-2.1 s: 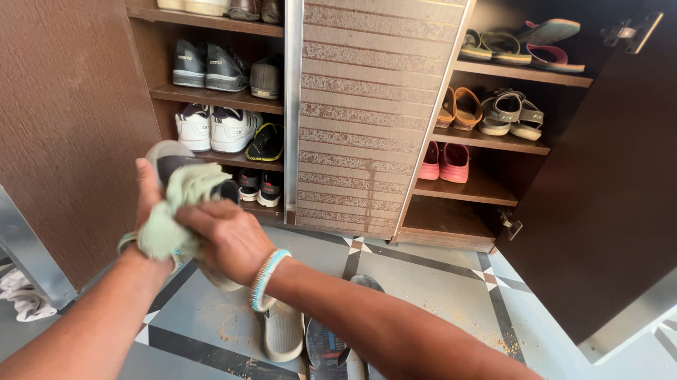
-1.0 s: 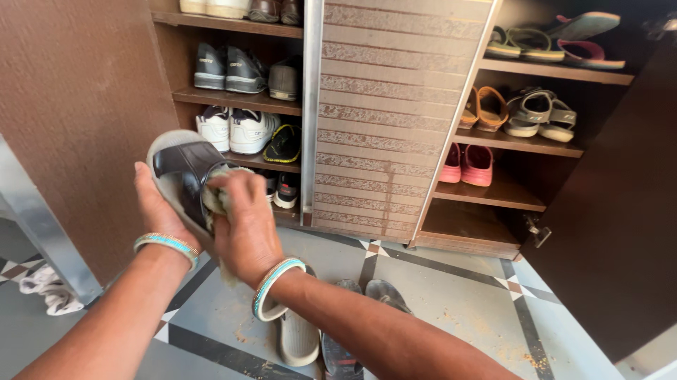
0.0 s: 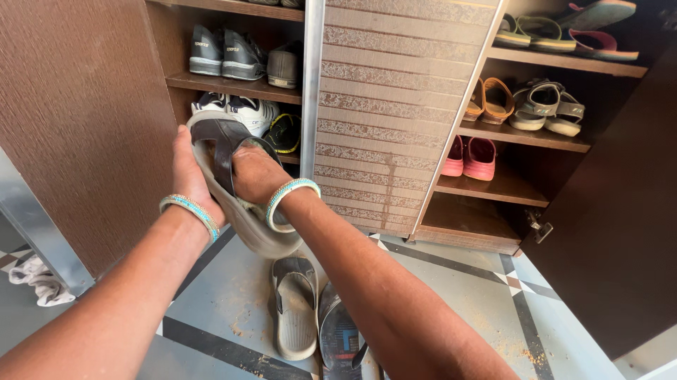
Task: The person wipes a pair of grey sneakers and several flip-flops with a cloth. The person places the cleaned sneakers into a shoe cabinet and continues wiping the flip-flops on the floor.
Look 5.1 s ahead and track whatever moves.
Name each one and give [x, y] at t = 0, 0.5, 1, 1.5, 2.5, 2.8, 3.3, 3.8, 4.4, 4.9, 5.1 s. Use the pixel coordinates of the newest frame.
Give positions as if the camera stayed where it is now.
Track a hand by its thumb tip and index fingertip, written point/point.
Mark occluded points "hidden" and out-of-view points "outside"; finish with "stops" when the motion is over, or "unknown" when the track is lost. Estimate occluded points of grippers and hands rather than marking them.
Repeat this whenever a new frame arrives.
grey flip-flop with black straps: [235, 185] [224, 193] [194, 196] [216, 198] [223, 220] [224, 189] [227, 220] [224, 189] [175, 209] [209, 217] [217, 217]
pale green cloth: [251, 193] [252, 188] [267, 218] [226, 190] [245, 125] [188, 210] [238, 170] [263, 209] [281, 214] [292, 227] [298, 220]
left hand: [178, 125]/[225, 127] [173, 137]/[214, 141] [120, 129]/[176, 132] [154, 132]/[210, 142] [184, 146]/[229, 158] [171, 147]/[232, 165] [159, 153]/[221, 156] [151, 158]/[186, 155] [80, 209]/[138, 209] [133, 186]/[177, 222] [147, 174]/[187, 205]
right hand: [233, 172]/[229, 166] [249, 211]/[222, 185] [261, 172]/[285, 163] [207, 217]/[212, 184] [245, 142]/[254, 118] [188, 254]/[168, 227] [260, 163]/[249, 140] [288, 222]/[277, 198] [292, 204]/[284, 188] [295, 194]/[298, 179] [297, 183]/[301, 183]

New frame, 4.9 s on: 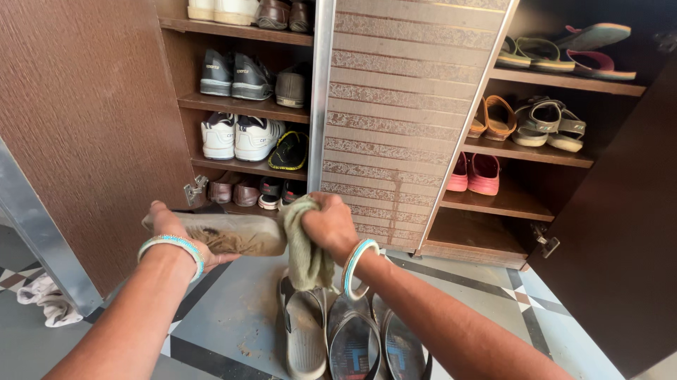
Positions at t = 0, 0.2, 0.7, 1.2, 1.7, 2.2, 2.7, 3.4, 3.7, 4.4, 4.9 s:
grey flip-flop with black straps: [224, 233] [232, 233] [227, 240] [235, 256] [238, 298] outside outside outside [166, 379] [168, 268] [182, 290]
pale green cloth: [305, 243] [310, 237] [305, 218] [291, 286] [291, 321] [238, 342] [212, 283] [177, 274] [176, 287] [110, 255] [107, 286]
left hand: [154, 203]/[192, 238] [168, 191]/[202, 221] [174, 185]/[212, 189] [191, 197]/[230, 204] [178, 236]/[171, 256] [186, 275]/[173, 277] [209, 248]/[215, 254] [177, 256]/[175, 243] [180, 268]/[181, 257] [117, 230]/[127, 230] [117, 260]/[123, 256]
right hand: [309, 211]/[310, 196] [311, 200]/[313, 200] [313, 196]/[298, 183] [250, 250]/[288, 247] [258, 277]/[276, 276] [204, 309]/[236, 296] [230, 221]/[216, 240] [185, 358]/[224, 345] outside [155, 315]/[179, 270] [171, 320]/[188, 299]

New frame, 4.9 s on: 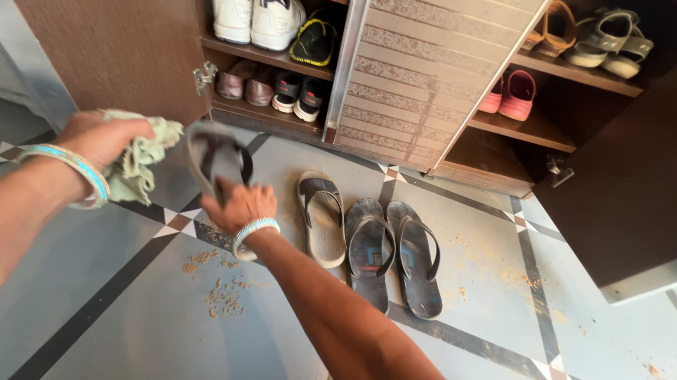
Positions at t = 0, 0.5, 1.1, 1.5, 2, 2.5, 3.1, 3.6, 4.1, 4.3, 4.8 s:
grey flip-flop with black straps: [220, 169] [254, 200] [243, 200] [230, 176] [225, 184] [124, 141] [78, 252] [127, 212] [240, 189] [282, 188] [295, 209]
pale green cloth: [140, 156] [139, 147] [141, 145] [139, 133] [142, 131] outside outside [30, 132] [140, 121] [185, 122] [229, 141]
left hand: [148, 129]/[152, 128] [139, 120]/[140, 118] [145, 117]/[148, 115] [138, 105]/[142, 103] [144, 107]/[147, 105] outside outside [3, 93]/[5, 95] [133, 91]/[135, 88] [181, 98]/[181, 98] [229, 120]/[227, 123]
right hand: [205, 201]/[217, 185] [241, 227]/[256, 211] [240, 239]/[266, 219] [268, 173]/[248, 191] [236, 185]/[241, 191] [116, 228]/[154, 191] [97, 315]/[134, 272] [145, 260]/[156, 227] [254, 165]/[255, 187] [277, 166]/[279, 195] [275, 224]/[287, 208]

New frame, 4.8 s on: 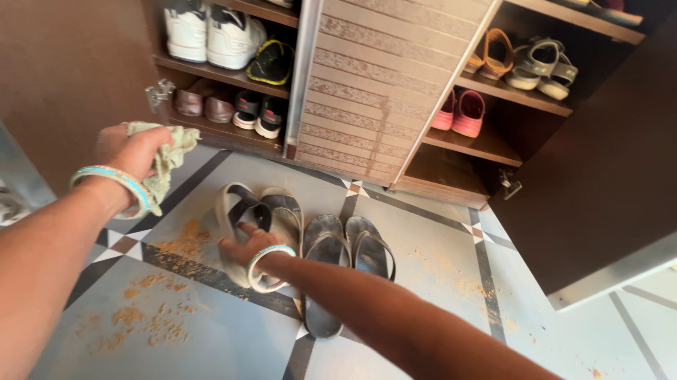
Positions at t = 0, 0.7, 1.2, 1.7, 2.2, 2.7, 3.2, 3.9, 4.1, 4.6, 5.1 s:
grey flip-flop with black straps: [241, 227] [309, 202] [277, 203] [256, 197] [246, 227] [250, 225] [306, 204] [358, 217] [364, 214] [341, 202] [342, 204]
pale green cloth: [169, 158] [202, 168] [198, 174] [182, 176] [200, 191] [193, 223] [185, 234] [268, 209] [271, 204] [281, 200] [272, 196]
left hand: [169, 137]/[167, 140] [208, 152]/[204, 153] [203, 156]/[199, 160] [192, 157]/[176, 160] [211, 172]/[194, 174] [202, 203]/[185, 204] [195, 216]/[182, 215] [280, 191]/[262, 189] [281, 188]/[264, 187] [290, 183]/[281, 183] [283, 181]/[273, 182]
right hand: [224, 243]/[239, 225] [289, 208]/[304, 199] [266, 224]/[278, 202] [248, 220]/[267, 191] [262, 266]/[262, 225] [257, 264]/[257, 216] [283, 200]/[307, 200] [340, 217]/[342, 226] [351, 212]/[351, 217] [321, 210]/[331, 203] [322, 219]/[339, 216]

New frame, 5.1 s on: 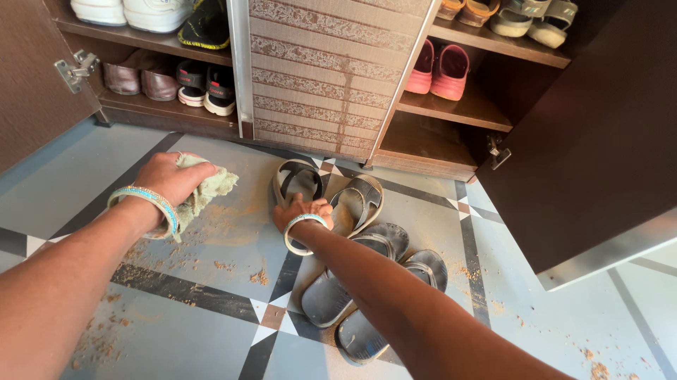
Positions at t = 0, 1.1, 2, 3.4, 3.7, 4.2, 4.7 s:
grey flip-flop with black straps: [297, 190] [277, 208] stops
pale green cloth: [203, 190] [209, 194] [384, 175] [426, 167] [412, 145] [235, 159] [81, 209]
dusty grey flip-flop with black straps: [353, 209] [353, 209] [353, 209] [392, 201] [370, 173] [176, 202] outside
left hand: [213, 170]/[205, 171] [220, 173]/[210, 176] [346, 192]/[341, 205] [384, 184]/[376, 185] [351, 155]/[342, 164] [186, 159]/[172, 172] outside
right hand: [277, 209]/[300, 202] [276, 202]/[289, 195] [399, 158]/[398, 151] [440, 158]/[442, 148] [430, 135]/[430, 123] [249, 141]/[246, 129] [82, 189]/[76, 176]

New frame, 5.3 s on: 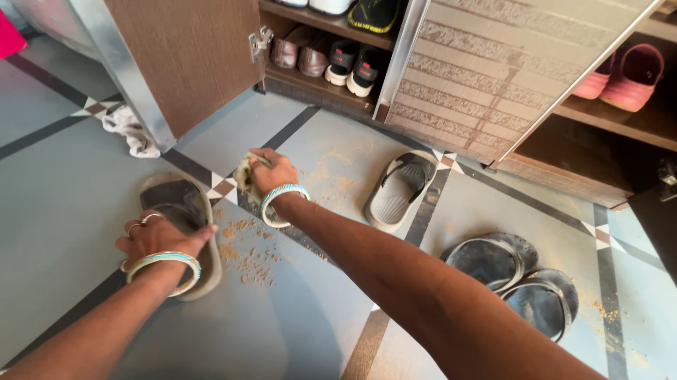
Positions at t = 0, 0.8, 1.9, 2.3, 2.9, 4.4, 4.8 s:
pale green cloth: [246, 176] [243, 165] [295, 161] [306, 173] [324, 168] [354, 161] [352, 160]
dusty grey flip-flop with black straps: [180, 230] [151, 162] [223, 120] [228, 182] [263, 160] [236, 76] [266, 146]
left hand: [215, 232]/[157, 223] [204, 194]/[140, 182] [245, 154]/[221, 128] [245, 211]/[224, 181] [278, 174]/[252, 165] [260, 112]/[237, 91] [276, 163]/[262, 136]
right hand: [253, 160]/[250, 151] [253, 155]/[250, 143] [311, 148]/[313, 138] [320, 165]/[324, 155] [343, 159]/[347, 148] [372, 155]/[373, 146] [370, 151]/[372, 143]

